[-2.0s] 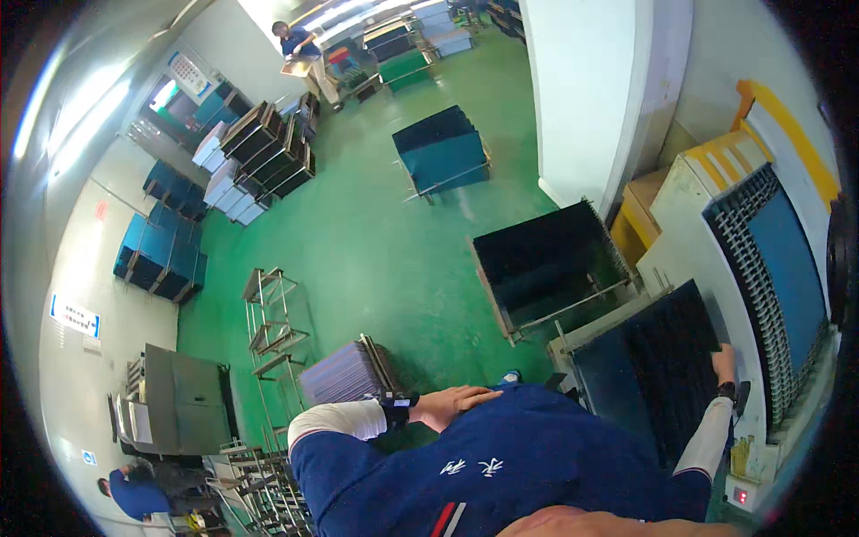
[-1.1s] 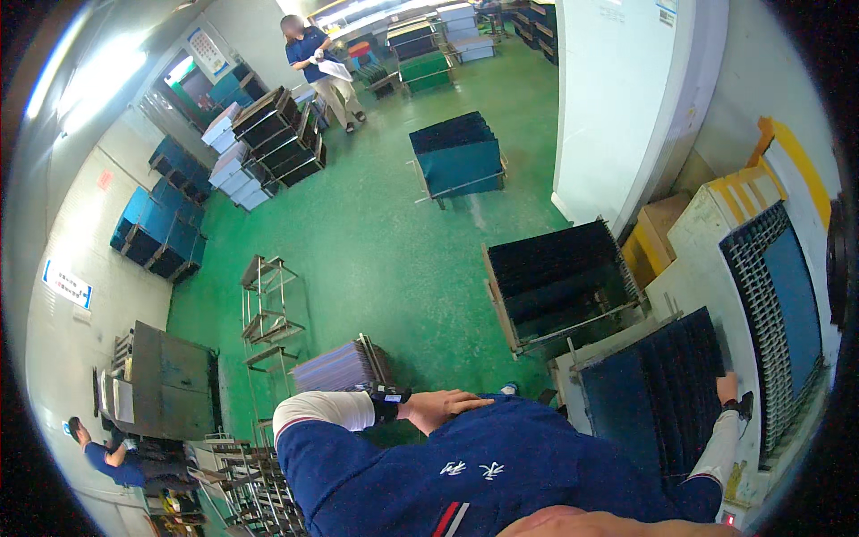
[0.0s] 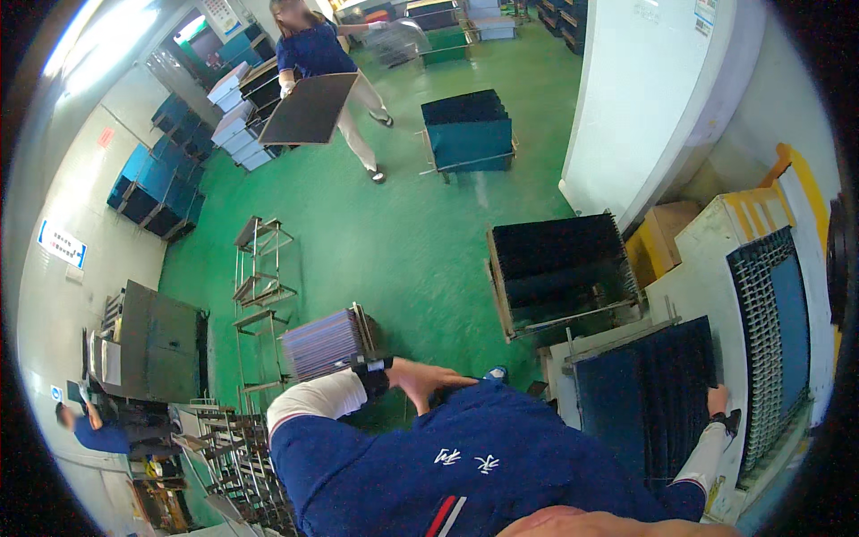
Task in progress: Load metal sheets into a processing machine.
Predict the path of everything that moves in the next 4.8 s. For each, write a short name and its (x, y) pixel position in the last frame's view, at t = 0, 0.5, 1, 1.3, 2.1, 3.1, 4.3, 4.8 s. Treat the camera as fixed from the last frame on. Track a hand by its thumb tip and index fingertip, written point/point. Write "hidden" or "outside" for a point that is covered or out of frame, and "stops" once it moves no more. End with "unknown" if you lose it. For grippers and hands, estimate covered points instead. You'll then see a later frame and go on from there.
dark panel with copper border: (310, 109) (310, 109) (295, 171) (318, 204) (384, 223) outside outside outside
left hand: (427, 424)/(478, 386) (302, 197)/(310, 202) (311, 220)/(313, 216) (330, 252)/(334, 245) (359, 279)/(367, 269) outside outside (456, 462)/(451, 456)
right hand: (712, 386)/(714, 388) (709, 387)/(713, 387) (709, 386)/(712, 385) (715, 386)/(717, 386) (714, 382)/(717, 386) (604, 323)/(607, 319) (629, 325)/(632, 324) (701, 371)/(702, 374)

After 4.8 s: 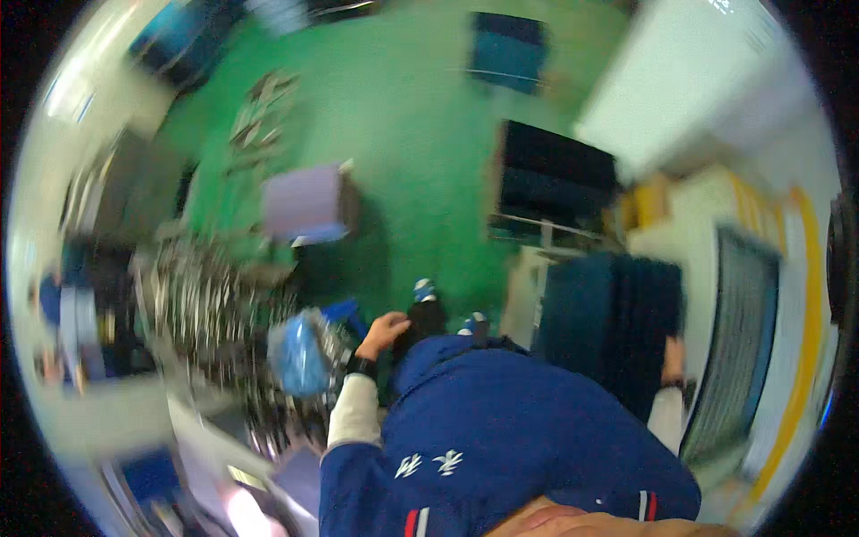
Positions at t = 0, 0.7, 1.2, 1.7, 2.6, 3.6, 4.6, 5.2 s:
blue metal sheet: hidden (677, 325) (741, 366) (746, 366) (746, 354) (751, 355) (755, 328) (755, 328)
left hand: (401, 325)/(397, 319) (388, 280)/(389, 283) (447, 234)/(445, 237) (459, 225)/(459, 227) (473, 235)/(470, 237) (459, 251)/(455, 250) (465, 252)/(459, 255) (454, 259)/(447, 263)
right hand: (659, 336)/(659, 341) (672, 346)/(678, 349) (755, 435)/(757, 438) (705, 438)/(717, 443) (706, 388)/(703, 383) (709, 366)/(720, 370) (657, 363)/(653, 366) (662, 364)/(654, 378)

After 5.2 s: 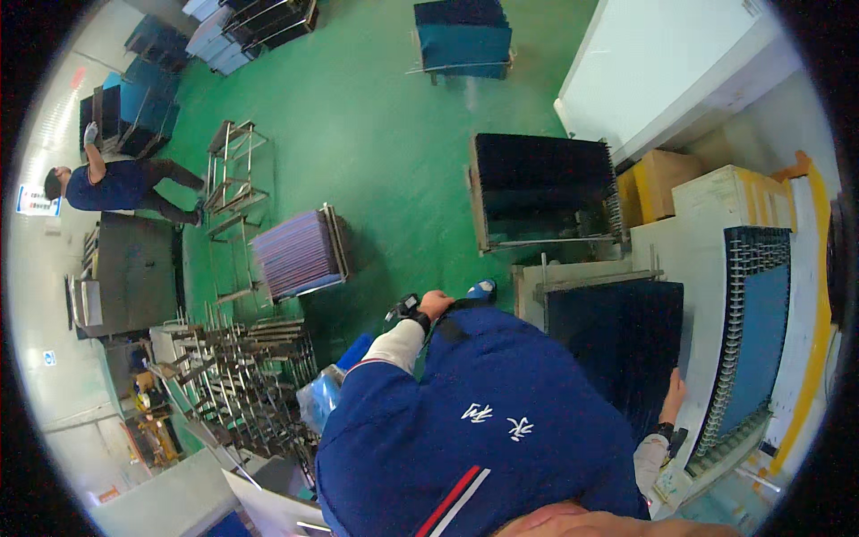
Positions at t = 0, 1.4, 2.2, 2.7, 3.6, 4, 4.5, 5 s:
left hand: (454, 300)/(448, 302) (445, 283)/(440, 285) (449, 280)/(444, 281) (451, 278)/(446, 279) (432, 280)/(435, 275) (471, 275)/(472, 274) (450, 276)/(454, 275) (448, 275)/(452, 274)

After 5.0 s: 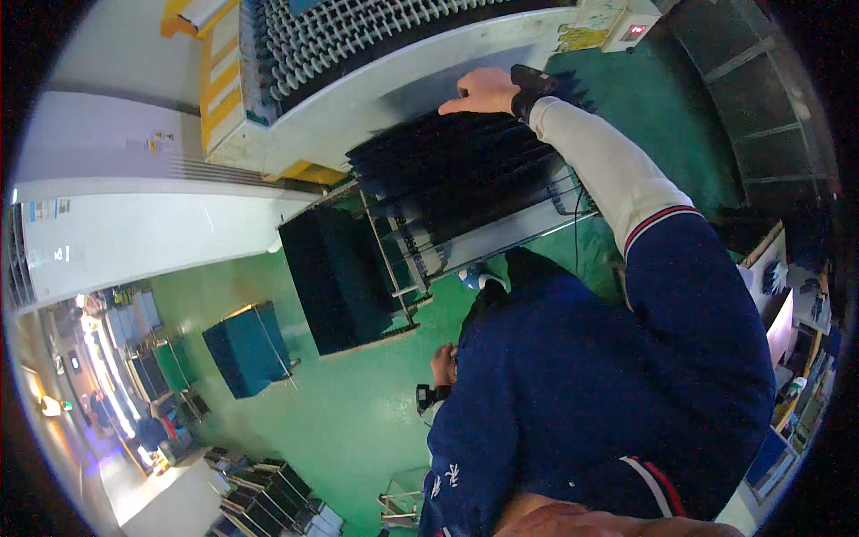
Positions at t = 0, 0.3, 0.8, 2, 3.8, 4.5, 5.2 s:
blue metal sheet: hidden (459, 122) (507, 215) (454, 241) (432, 2) outside outside
left hand: (449, 348)/(449, 343) (413, 323)/(418, 319) (395, 271)/(396, 264) (400, 265)/(399, 263) (437, 307)/(438, 303) (444, 303)/(447, 305) (443, 299)/(448, 300)
right hand: (447, 114)/(474, 100) (476, 104)/(482, 92) (555, 223)/(557, 207) (523, 217)/(526, 217) (472, 55)/(479, 55) (432, 46)/(424, 62) (430, 42)/(421, 61)

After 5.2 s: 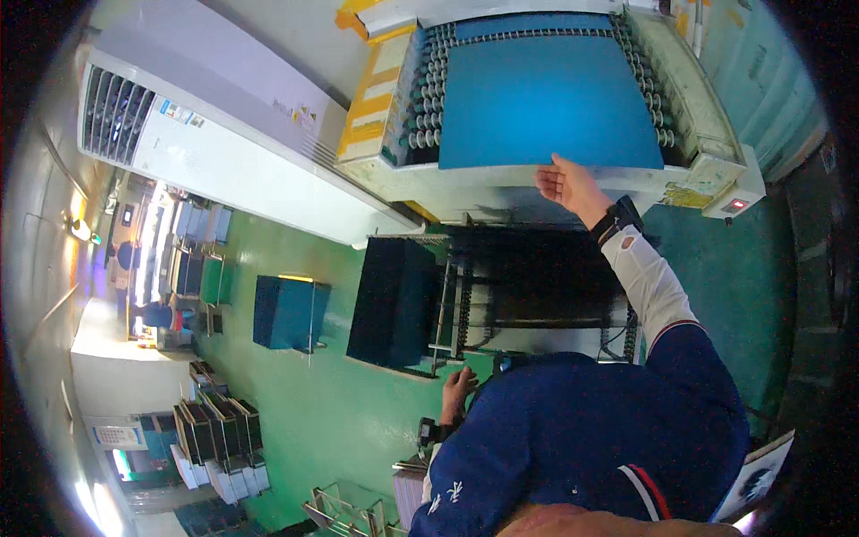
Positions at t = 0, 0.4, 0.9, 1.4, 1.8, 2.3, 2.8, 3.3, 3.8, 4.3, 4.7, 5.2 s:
blue metal sheet: (545, 105) (496, 97) stops
left hand: (467, 368)/(470, 371) (461, 358)/(466, 358) (465, 361)/(470, 362) (460, 385)/(461, 389) (468, 392)/(468, 397) (435, 329)/(436, 324) (451, 317)/(445, 321) (452, 325)/(446, 327) (450, 322)/(443, 322) (457, 321)/(451, 324) stops
right hand: (554, 156)/(541, 169) (545, 196)/(538, 209) (534, 338)/(534, 323) (551, 322)/(555, 316) (554, 325)/(555, 309) (549, 320)/(553, 311) (545, 328)/(556, 314) (531, 333)/(552, 325) (525, 324)/(549, 320) (536, 311)/(552, 310) (532, 316)/(550, 315) (528, 318)/(548, 318)

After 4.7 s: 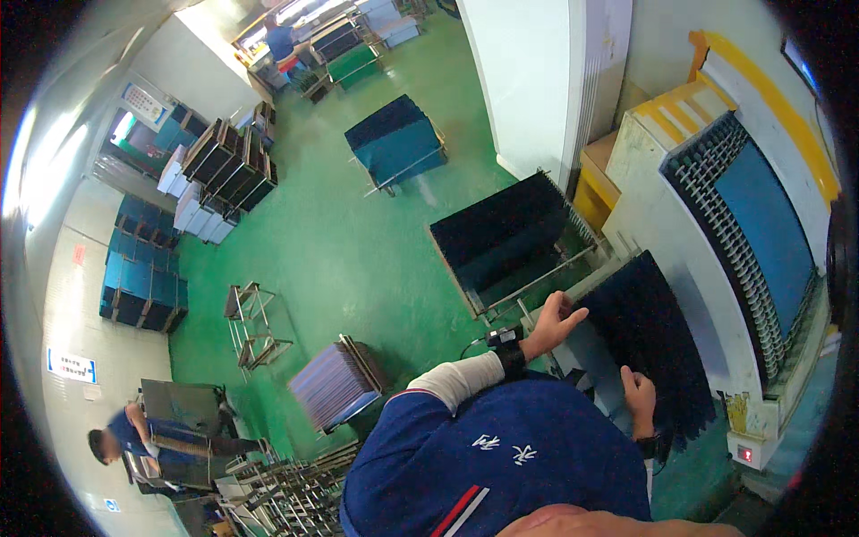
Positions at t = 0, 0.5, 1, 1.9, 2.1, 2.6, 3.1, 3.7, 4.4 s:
blue metal sheet: (611, 346) (611, 346) (611, 346) (624, 391) (627, 402) (627, 402) (615, 381) (635, 379) (740, 337)
left hand: (585, 313)/(571, 303) (584, 312)/(571, 307) (577, 317)/(568, 307) (570, 309)/(567, 306) (569, 310)/(566, 305) (571, 307)/(570, 304) (578, 329)/(581, 320) (607, 324)/(602, 311) (534, 295)/(534, 298)
right hand: (627, 369)/(629, 381) (627, 368)/(629, 382) (626, 374)/(630, 380) (641, 423)/(645, 422) (672, 464)/(674, 465) (663, 482)/(675, 482) (629, 425)/(631, 419) (666, 435)/(673, 435) (763, 448)/(773, 433)

